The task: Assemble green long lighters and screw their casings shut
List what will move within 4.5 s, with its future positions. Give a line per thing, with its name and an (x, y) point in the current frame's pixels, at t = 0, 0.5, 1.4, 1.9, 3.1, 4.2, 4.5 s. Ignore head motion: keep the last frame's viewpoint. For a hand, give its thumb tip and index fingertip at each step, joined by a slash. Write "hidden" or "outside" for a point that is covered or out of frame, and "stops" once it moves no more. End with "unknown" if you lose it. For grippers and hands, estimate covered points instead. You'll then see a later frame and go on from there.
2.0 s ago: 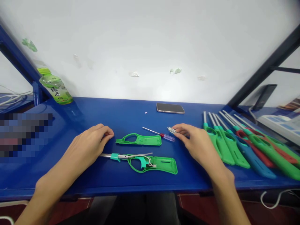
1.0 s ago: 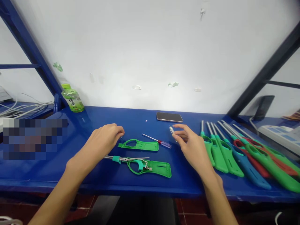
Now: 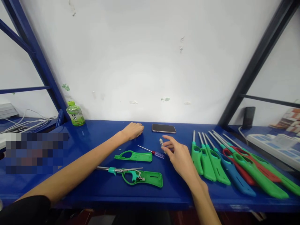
clear fuel tank: (162, 144) (159, 145) (135, 158) (137, 158) (131, 160) (155, 149) (150, 166)
tiny white plastic part: (139, 137) (135, 144) (123, 153) (125, 154) (123, 158) (148, 146) hidden
left hand: (145, 136)/(146, 130) (135, 142)/(133, 146) (128, 150)/(130, 154) (126, 151)/(125, 150) (126, 155)/(107, 165) (127, 155)/(125, 161) (131, 165)/(137, 168)
right hand: (164, 146)/(161, 137) (159, 145)/(156, 143) (137, 160)/(130, 156) (139, 159)/(131, 154) (139, 157)/(128, 156) (150, 152)/(148, 151) (145, 168)/(141, 168)

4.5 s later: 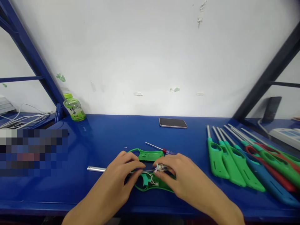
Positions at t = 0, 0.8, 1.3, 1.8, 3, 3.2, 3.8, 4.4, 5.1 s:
green lighter body with metal nozzle: (146, 179) (150, 180) stops
left hand: (141, 167)/(148, 170) (148, 168)/(154, 171) (149, 169)/(153, 174) (149, 169)/(153, 174) (149, 169)/(152, 176) (149, 169)/(152, 177) (149, 169)/(152, 176) (149, 168)/(154, 172) (148, 169)/(153, 172)
right hand: (157, 170)/(153, 171) (164, 168)/(163, 170) (162, 173)/(161, 181) (162, 173)/(157, 175) (161, 172)/(156, 176) (160, 173)/(156, 177) (161, 171)/(154, 174) (162, 172)/(156, 171) (161, 173)/(155, 173)

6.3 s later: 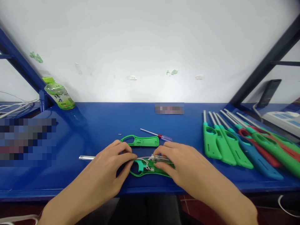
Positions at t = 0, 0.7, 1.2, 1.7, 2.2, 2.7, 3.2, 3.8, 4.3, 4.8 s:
clear fuel tank: (160, 158) (160, 159) (160, 159) (160, 158) (160, 158) (148, 155) (146, 158) (146, 160) (152, 165) (155, 164)
left hand: (132, 158)/(140, 162) (132, 156)/(134, 164) (133, 156)/(137, 161) (132, 157)/(134, 163) (130, 156)/(132, 163) (131, 157)/(133, 163) (131, 157)/(133, 164) (131, 158)/(133, 165) (133, 158)/(136, 163) (130, 160)/(137, 163)
right hand: (158, 162)/(155, 162) (158, 162)/(154, 161) (159, 163)/(153, 162) (159, 163)/(153, 162) (159, 162)/(153, 160) (145, 161)/(146, 158) (144, 161)/(141, 162) (148, 160)/(146, 168) (150, 164)/(154, 184) (149, 165)/(150, 182)

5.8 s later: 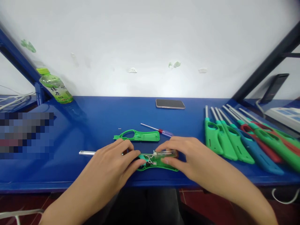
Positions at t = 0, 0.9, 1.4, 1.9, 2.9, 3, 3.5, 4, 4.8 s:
green lighter body with metal nozzle: (146, 159) (147, 161) (148, 161) (149, 161) (152, 163) (151, 163) (153, 163) (151, 160) (146, 160)
clear fuel tank: (165, 154) (165, 156) (164, 157) stops
left hand: (142, 160)/(141, 158) (147, 165)/(146, 159) (146, 166)/(148, 161) (147, 165)/(150, 160) (147, 166)/(155, 160) (146, 166)/(153, 162) (145, 166)/(152, 165) (146, 164)/(155, 162) (115, 147)/(132, 142)
right hand: (162, 159)/(156, 156) (164, 157)/(160, 167) (170, 157)/(157, 160) (171, 159)/(158, 162) (172, 158)/(161, 165) (172, 158)/(158, 160) (168, 162)/(158, 154) (172, 156)/(169, 163) (156, 142)/(152, 142)

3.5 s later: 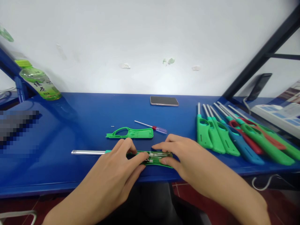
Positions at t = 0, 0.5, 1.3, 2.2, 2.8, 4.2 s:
green lighter body with metal nozzle: (145, 159) (144, 156) (138, 157) (138, 157) (137, 159) (138, 160)
green casing cover half: (134, 133) (134, 133) (137, 134) (141, 138) (148, 157) (147, 159)
left hand: (138, 163)/(145, 162) (139, 161)/(148, 159) (106, 145)/(124, 140) (116, 138)/(122, 134) (117, 154)/(132, 151) (109, 157)/(128, 157)
right hand: (161, 158)/(151, 151) (164, 152)/(162, 160) (149, 139)/(145, 139) (158, 142)/(148, 128) (165, 164)/(156, 157) (164, 165)/(157, 159)

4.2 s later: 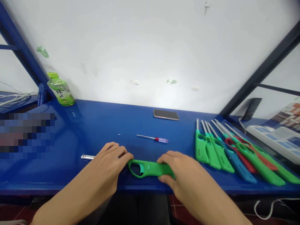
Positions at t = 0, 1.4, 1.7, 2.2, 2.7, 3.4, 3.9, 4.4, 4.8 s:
green lighter body with metal nozzle: (142, 168) (147, 154) (148, 156) (149, 159) (149, 161) (138, 148) (130, 145) (133, 153) (134, 157)
green casing cover half: (150, 168) (157, 152) (159, 155) (160, 159) (159, 161) (146, 146) (139, 144) (142, 151) (143, 154)
left hand: (116, 162)/(132, 164) (124, 156)/(128, 145) (122, 152)/(132, 148) (120, 152)/(131, 151) (128, 156)/(134, 158) (126, 154)/(135, 140) (126, 148)/(133, 131) (135, 158)/(139, 143) (132, 161)/(139, 151)
right hand: (165, 175)/(158, 169) (165, 155)/(162, 155) (165, 156)/(164, 161) (160, 150)/(170, 171) (156, 159)/(164, 176) (163, 152)/(154, 143) (146, 164)/(148, 127) (151, 155)/(146, 151) (144, 160)/(141, 155)

